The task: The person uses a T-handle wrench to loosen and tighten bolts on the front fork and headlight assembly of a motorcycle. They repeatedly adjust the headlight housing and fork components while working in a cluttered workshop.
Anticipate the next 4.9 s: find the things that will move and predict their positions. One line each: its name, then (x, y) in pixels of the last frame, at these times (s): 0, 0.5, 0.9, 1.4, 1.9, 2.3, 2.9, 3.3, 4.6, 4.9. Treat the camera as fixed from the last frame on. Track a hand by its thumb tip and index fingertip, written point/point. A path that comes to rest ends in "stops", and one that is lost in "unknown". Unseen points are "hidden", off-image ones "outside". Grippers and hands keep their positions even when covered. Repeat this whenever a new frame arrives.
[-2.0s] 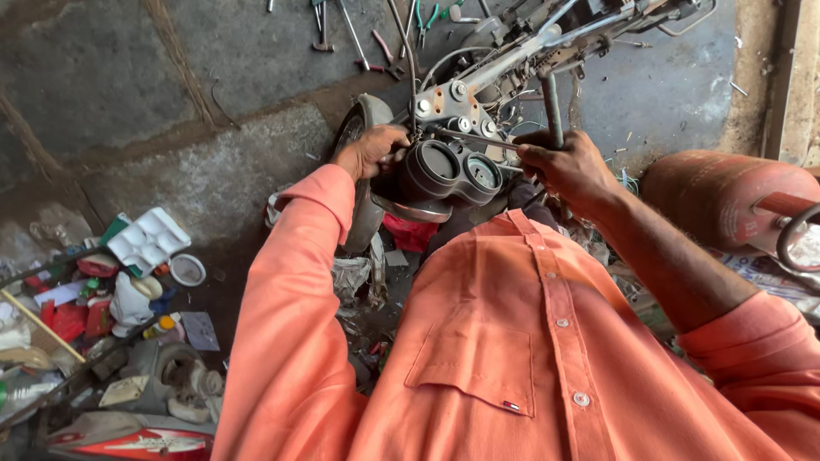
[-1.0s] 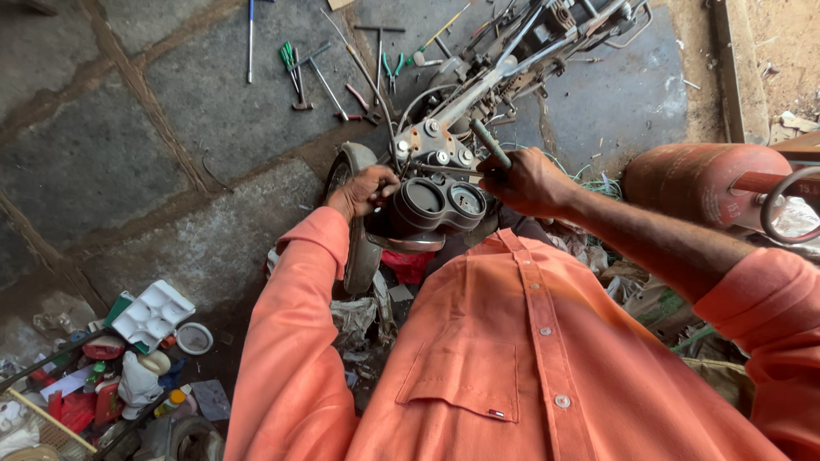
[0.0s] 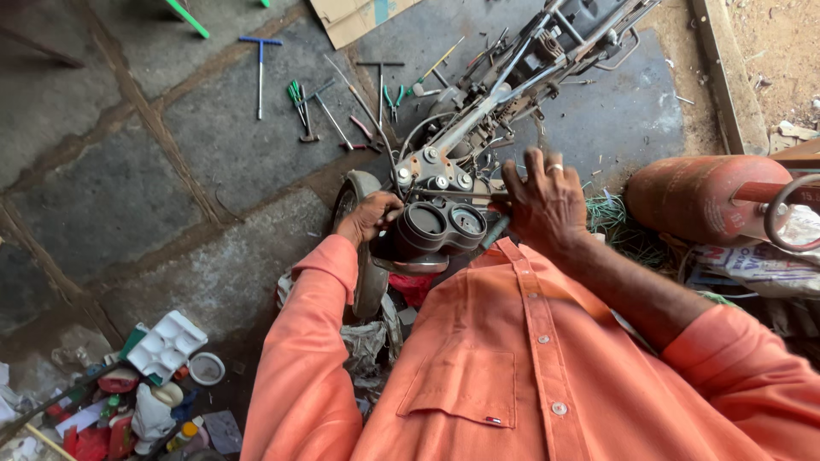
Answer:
large metal T-handle socket wrench: (479, 196) (487, 185) (496, 196) (493, 186) (474, 190) (487, 184) (485, 179) (485, 178) (479, 188) (484, 190)
right hand: (487, 205)/(512, 167) (519, 178)/(525, 151) (528, 186)/(524, 181) (516, 187)/(522, 187) (511, 194)/(484, 199) (522, 193)/(534, 175) (519, 164)/(516, 171) (512, 166)/(505, 178) (510, 183)/(523, 160) (527, 202)/(541, 185)

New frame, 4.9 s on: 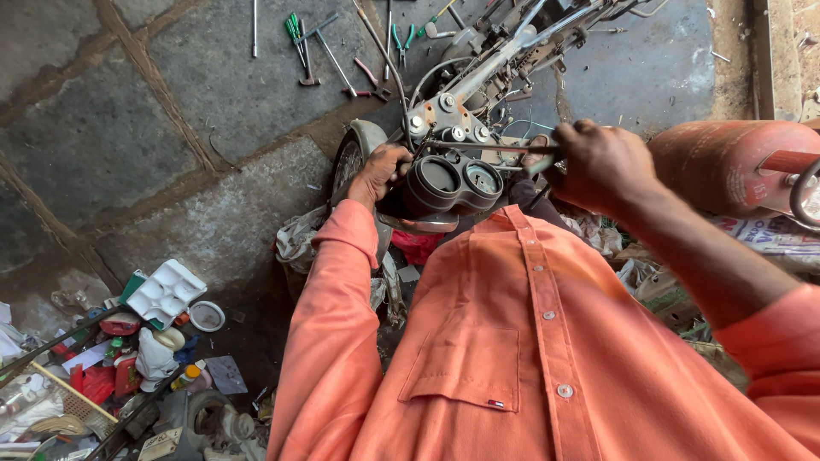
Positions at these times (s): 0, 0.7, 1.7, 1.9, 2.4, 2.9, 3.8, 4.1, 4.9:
large metal T-handle socket wrench: (505, 149) (513, 144) (498, 146) (496, 144) (488, 151) (516, 156) (521, 128) (511, 124) (510, 128)
left hand: (407, 154)/(405, 162) (408, 154)/(408, 160) (413, 156)/(411, 163) (411, 155)/(410, 162) (402, 146)/(403, 142) (515, 159)/(518, 131) (408, 114)/(404, 119) (415, 126)/(411, 113) (418, 130)/(423, 131)
right hand: (552, 164)/(569, 145) (577, 132)/(622, 128) (546, 160)/(513, 162) (551, 154)/(497, 162) (532, 166)/(512, 142) (527, 168)/(523, 146) (539, 106)/(550, 104) (533, 109)/(539, 114) (530, 115)/(546, 116)

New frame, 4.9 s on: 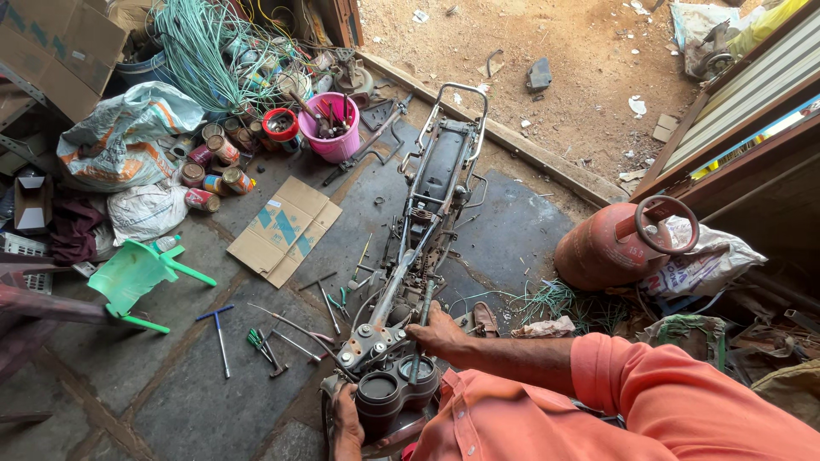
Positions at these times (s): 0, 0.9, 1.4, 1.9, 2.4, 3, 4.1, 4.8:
large metal T-handle socket wrench: (402, 343) (393, 339) (386, 333) (387, 343) (391, 338) (396, 335) (390, 329) (390, 325)
left hand: (351, 381)/(356, 377) (335, 372)/(341, 375) (334, 368)/(337, 368) (338, 370)/(336, 373) (345, 370)/(338, 368) (345, 369)/(340, 367) stops
right hand: (408, 328)/(421, 319) (402, 329)/(411, 312) (400, 336)/(398, 318) (406, 342)/(403, 337) (413, 330)/(415, 320) (415, 323)/(435, 279) (421, 312)/(406, 302) (410, 309)/(415, 273)

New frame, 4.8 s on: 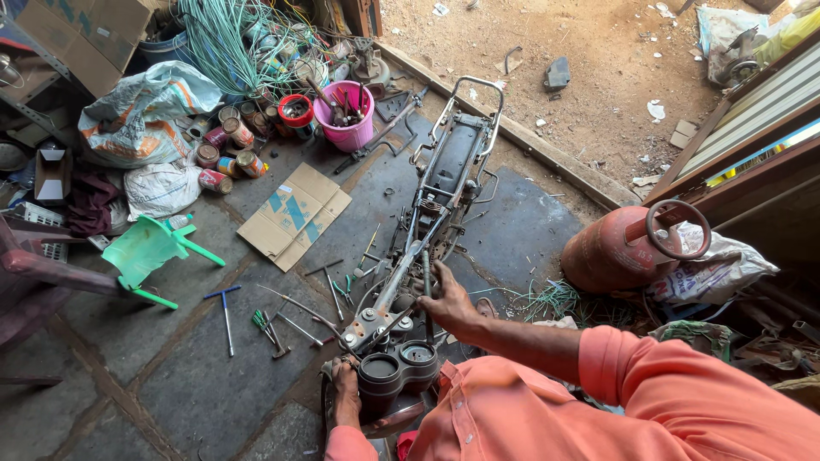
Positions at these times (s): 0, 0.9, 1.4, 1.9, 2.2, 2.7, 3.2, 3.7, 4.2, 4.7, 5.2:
large metal T-handle socket wrench: (404, 316) (398, 320) (397, 318) (405, 312) (403, 325) (403, 329) (402, 337) (400, 322) (398, 329) (405, 327) (420, 325)
left hand: (356, 360)/(356, 358) (350, 360)/(351, 356) (352, 360)/(353, 354) (346, 368)/(348, 362) (394, 391)/(350, 364) (393, 383)/(364, 366) (393, 387)/(360, 366) (398, 396)/(354, 369) (403, 398)/(359, 370) stops
right hand: (424, 302)/(430, 267) (425, 313)/(421, 311) (424, 309)/(402, 279) (431, 307)/(421, 296) (433, 320)/(417, 324) (439, 339)/(426, 321) (410, 326)/(431, 333) (426, 317)/(429, 315) (423, 322)/(428, 316) (411, 285)/(416, 263) (431, 319)/(429, 317)

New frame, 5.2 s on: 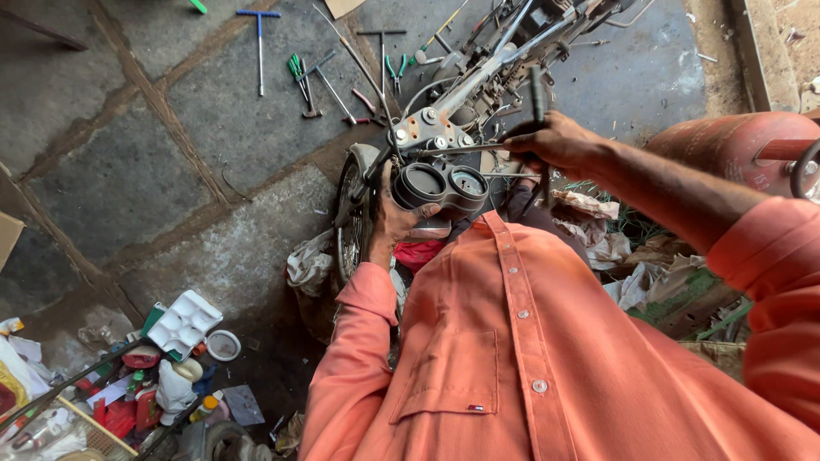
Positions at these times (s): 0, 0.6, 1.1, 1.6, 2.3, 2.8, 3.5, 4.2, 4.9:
large metal T-handle socket wrench: (487, 147) (484, 125) (485, 128) (480, 147) (494, 159) (485, 175) (517, 170) (551, 160) (560, 169)
black twin-dial instrument cluster: (442, 187) (442, 192) (440, 191) (442, 187) (439, 192) (439, 192) (439, 192) (440, 204) (442, 205)
left hand: (436, 211)/(392, 160) (436, 216)/(408, 169) (436, 217)/(405, 171) (416, 201)/(389, 167) (388, 165)/(385, 158) (377, 163)/(382, 161) (332, 99)/(317, 82) (436, 206)/(388, 195) (428, 207)/(408, 192)
right hand: (504, 147)/(501, 143) (511, 120)/(518, 64) (527, 133)/(534, 79) (519, 158)/(502, 137) (542, 177)/(535, 159) (535, 189)/(522, 176) (569, 196)/(563, 185) (600, 202)/(592, 194) (602, 208)/(594, 201)

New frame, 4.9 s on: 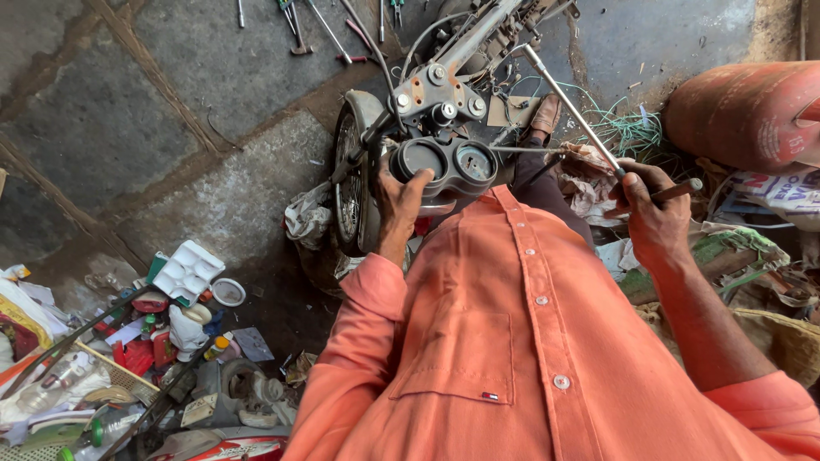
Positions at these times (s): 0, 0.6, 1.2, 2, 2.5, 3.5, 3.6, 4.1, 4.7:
large metal T-handle socket wrench: (584, 125) (592, 125) (647, 81) (663, 60) (644, 80) (558, 91) (541, 87) (503, 96) (536, 99)
black twin-dial instrument cluster: (446, 165) (457, 164) (504, 144) (505, 155) (496, 152) (420, 182) (420, 176) (457, 128) (479, 103)
left hand: (430, 169)/(408, 148) (436, 183)/(417, 170) (501, 173)/(460, 165) (492, 178)/(457, 153) (488, 181)/(443, 174) (398, 168)/(370, 163) (392, 161)/(382, 164) (448, 133)/(447, 139) (453, 141)/(438, 120)
right hand: (628, 176)/(620, 165) (632, 177)/(624, 168) (697, 128)/(683, 123) (722, 82)/(706, 85) (694, 97)/(680, 101) (564, 151)/(546, 149) (537, 154)/(526, 145) (496, 169)/(498, 150) (514, 116)/(519, 116)

